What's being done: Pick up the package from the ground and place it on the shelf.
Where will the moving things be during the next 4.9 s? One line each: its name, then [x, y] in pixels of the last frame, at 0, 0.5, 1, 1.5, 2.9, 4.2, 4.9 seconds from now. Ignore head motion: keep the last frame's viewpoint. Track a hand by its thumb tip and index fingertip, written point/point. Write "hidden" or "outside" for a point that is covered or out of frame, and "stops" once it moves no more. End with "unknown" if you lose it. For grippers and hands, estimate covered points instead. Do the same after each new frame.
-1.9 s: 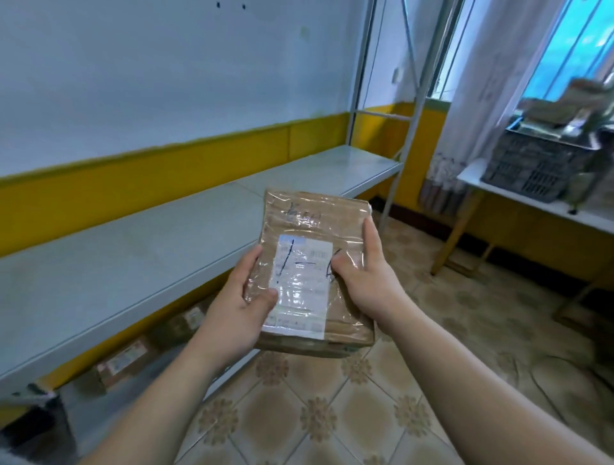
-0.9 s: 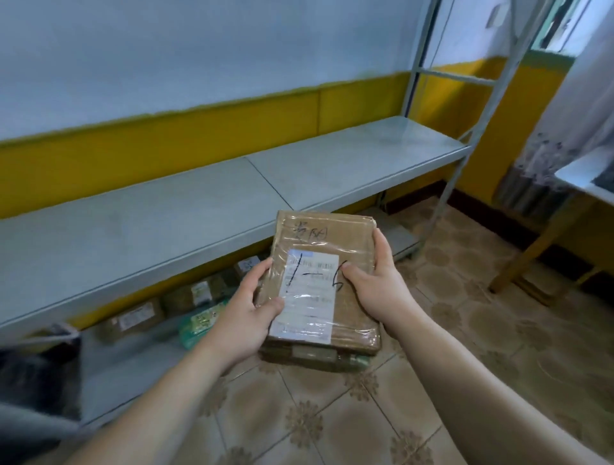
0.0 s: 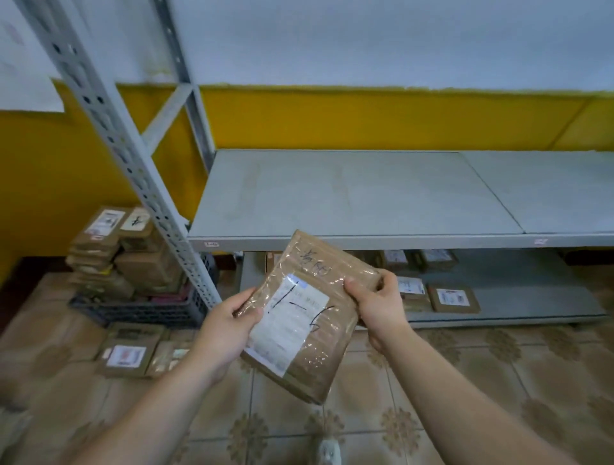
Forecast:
taped brown package with white label: [307, 314] [295, 314] [285, 324] [281, 300] [275, 290] [283, 289] [283, 289]
left hand: [260, 306]/[265, 286] [273, 297]/[265, 274] [276, 311]/[272, 295] [276, 291]/[274, 281] [280, 306]/[278, 284] [188, 332]/[190, 290] outside
right hand: [342, 279]/[364, 273] [331, 290]/[348, 269] [305, 321]/[316, 305] [296, 314]/[308, 296] [301, 324]/[309, 308] [254, 286]/[277, 260] outside

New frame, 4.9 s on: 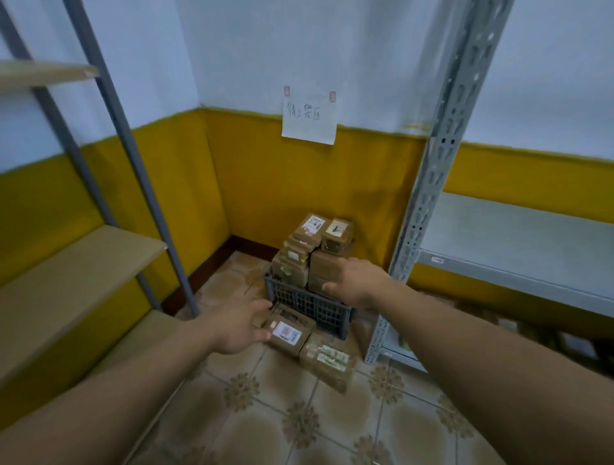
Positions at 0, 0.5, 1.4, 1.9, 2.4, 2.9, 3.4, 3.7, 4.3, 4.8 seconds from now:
taped brown package with yellow-green labels: [329, 360] [329, 360] [329, 360] [325, 362] [332, 362] [316, 314] [306, 246] [340, 216] [475, 282] outside
left hand: [274, 331]/[271, 296] [278, 311]/[272, 298] [303, 351]/[302, 343] [309, 358]/[303, 344] [316, 353]/[312, 346] [296, 299]/[293, 285] [277, 220]/[279, 203] [311, 178]/[291, 152] [494, 199]/[507, 153] outside
right hand: [321, 284]/[333, 265] [326, 278]/[338, 271] [339, 345]/[350, 341] [344, 366]/[353, 362] [357, 362]/[365, 358] [340, 314]/[359, 309] [336, 248]/[360, 250] [374, 251]/[395, 244] [457, 337]/[561, 346] unknown

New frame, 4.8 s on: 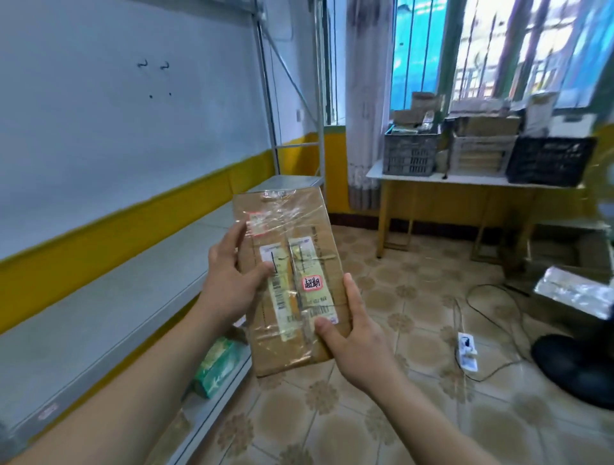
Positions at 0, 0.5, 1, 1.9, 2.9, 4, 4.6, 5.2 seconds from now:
taped brown package with yellow-green labels: [292, 280] [339, 228] [341, 212] [332, 206] [311, 226] [287, 263] [279, 262] [269, 261]
left hand: [273, 260]/[246, 211] [327, 222]/[309, 192] [333, 208]/[324, 194] [322, 204]/[310, 201] [311, 228]/[295, 229] [285, 262]/[276, 261] [287, 262]/[274, 259] [270, 266]/[263, 258]
right hand: [319, 312]/[350, 265] [356, 252]/[378, 223] [353, 223]/[368, 207] [342, 203]/[342, 197] [319, 224]/[314, 222] [292, 256]/[290, 260] [295, 268]/[290, 265] [294, 269]/[290, 264]

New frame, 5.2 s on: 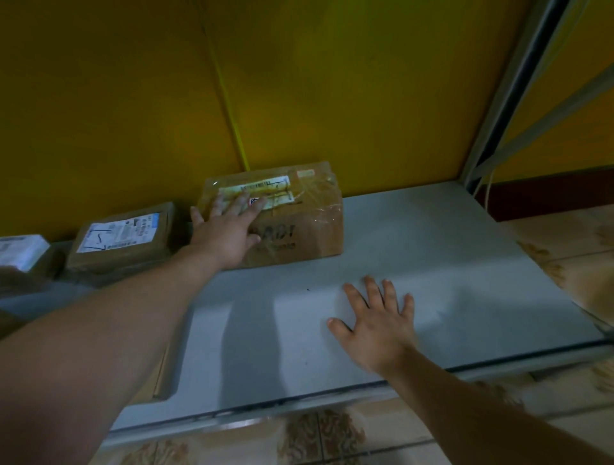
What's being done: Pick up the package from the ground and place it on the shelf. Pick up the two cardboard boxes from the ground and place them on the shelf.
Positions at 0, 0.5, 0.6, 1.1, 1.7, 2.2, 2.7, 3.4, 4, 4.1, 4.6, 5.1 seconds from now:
taped brown package with yellow-green labels: [273, 216] [272, 211] [273, 209] [270, 198] [270, 198] [270, 198] [270, 198] hidden hidden hidden hidden hidden
left hand: [260, 232]/[262, 192] [261, 222]/[262, 188] [262, 220]/[264, 186] [281, 259]/[286, 214] unknown
right hand: [332, 314]/[348, 278] [331, 312]/[348, 278] [330, 312]/[347, 277] [349, 342]/[371, 301] unknown

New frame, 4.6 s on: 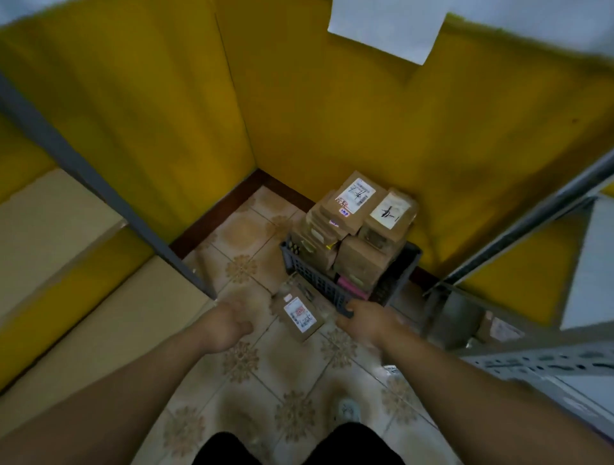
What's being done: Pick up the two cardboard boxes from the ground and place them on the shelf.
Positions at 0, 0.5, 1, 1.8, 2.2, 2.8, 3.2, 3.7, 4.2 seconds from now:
flat cardboard box with white label and red-edged stickers: [299, 314] [299, 314] [299, 313] [297, 279] [282, 250] [282, 211] [291, 208] [263, 195] [245, 163]
flat cardboard box with white label and blue-lettered sticker: [352, 201] [352, 201] [352, 201] [352, 201] [352, 201] [352, 201] [352, 198] [333, 197] [312, 186]
left hand: [256, 321]/[243, 302] [254, 284]/[253, 275] [283, 304]/[284, 300] [273, 278]/[275, 270] [258, 251]/[264, 221] [270, 201]/[272, 188] [277, 196]/[280, 182] [248, 181]/[249, 165] [211, 140]/[219, 115]
right hand: [336, 313]/[346, 312] [303, 304]/[315, 309] [313, 321]/[324, 319] [313, 289]/[328, 288] [305, 255]/[315, 246] [342, 218]/[362, 220] [352, 219]/[361, 224] [334, 226]/[353, 221] [282, 254]/[334, 229]

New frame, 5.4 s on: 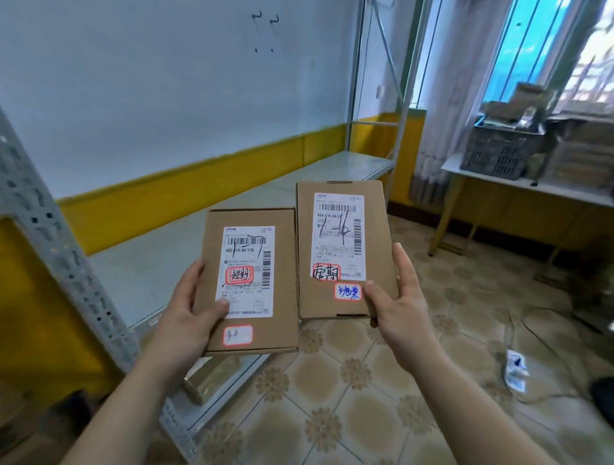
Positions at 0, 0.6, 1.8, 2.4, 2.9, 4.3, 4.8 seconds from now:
flat cardboard box with white label and red-edged stickers: [249, 281] [302, 210] [172, 267] [172, 275] [170, 273] [166, 276] [161, 277]
flat cardboard box with white label and blue-lettered sticker: [343, 249] [374, 211] [212, 249] [200, 258] [199, 262] [196, 252] [181, 249]
left hand: [225, 298]/[200, 254] [292, 218]/[277, 197] [167, 271]/[140, 266] [184, 259]/[154, 265] [185, 258]/[153, 262] [189, 261]/[152, 265] [188, 262]/[151, 268]
right hand: [366, 279]/[399, 241] [388, 212]/[407, 194] [228, 225]/[225, 214] [213, 236]/[197, 234] [202, 239]/[195, 230] [193, 231]/[192, 224] [172, 241]/[170, 234]

